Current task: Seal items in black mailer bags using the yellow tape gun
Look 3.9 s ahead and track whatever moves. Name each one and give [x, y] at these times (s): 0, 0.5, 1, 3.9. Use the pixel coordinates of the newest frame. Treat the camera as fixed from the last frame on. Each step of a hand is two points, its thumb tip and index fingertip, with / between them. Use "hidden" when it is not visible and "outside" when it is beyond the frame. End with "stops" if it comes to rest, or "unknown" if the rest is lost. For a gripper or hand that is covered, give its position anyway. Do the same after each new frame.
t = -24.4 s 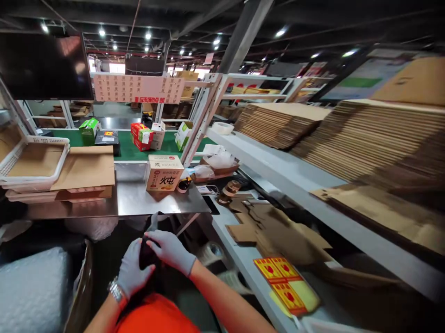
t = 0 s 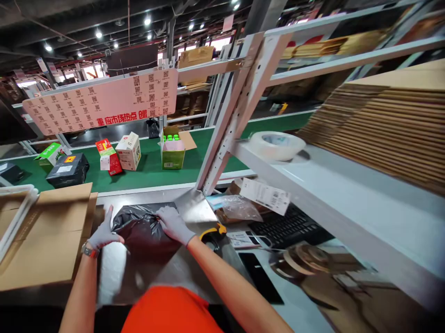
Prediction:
black mailer bag: [145, 231] [151, 235] [154, 228] [135, 250]
yellow tape gun: [213, 238] [213, 238] [213, 238] [150, 213]
right hand: [158, 220]/[156, 218] [159, 229]/[157, 231] [153, 229]/[155, 226] [147, 217]/[150, 206]

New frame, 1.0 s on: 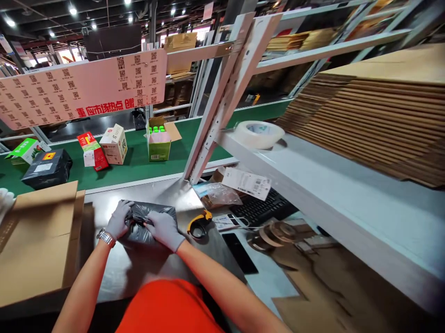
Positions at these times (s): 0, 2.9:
black mailer bag: [146, 224] [129, 250]
yellow tape gun: [199, 226] [142, 211]
right hand: [145, 225]/[146, 221] [139, 216]/[141, 202]

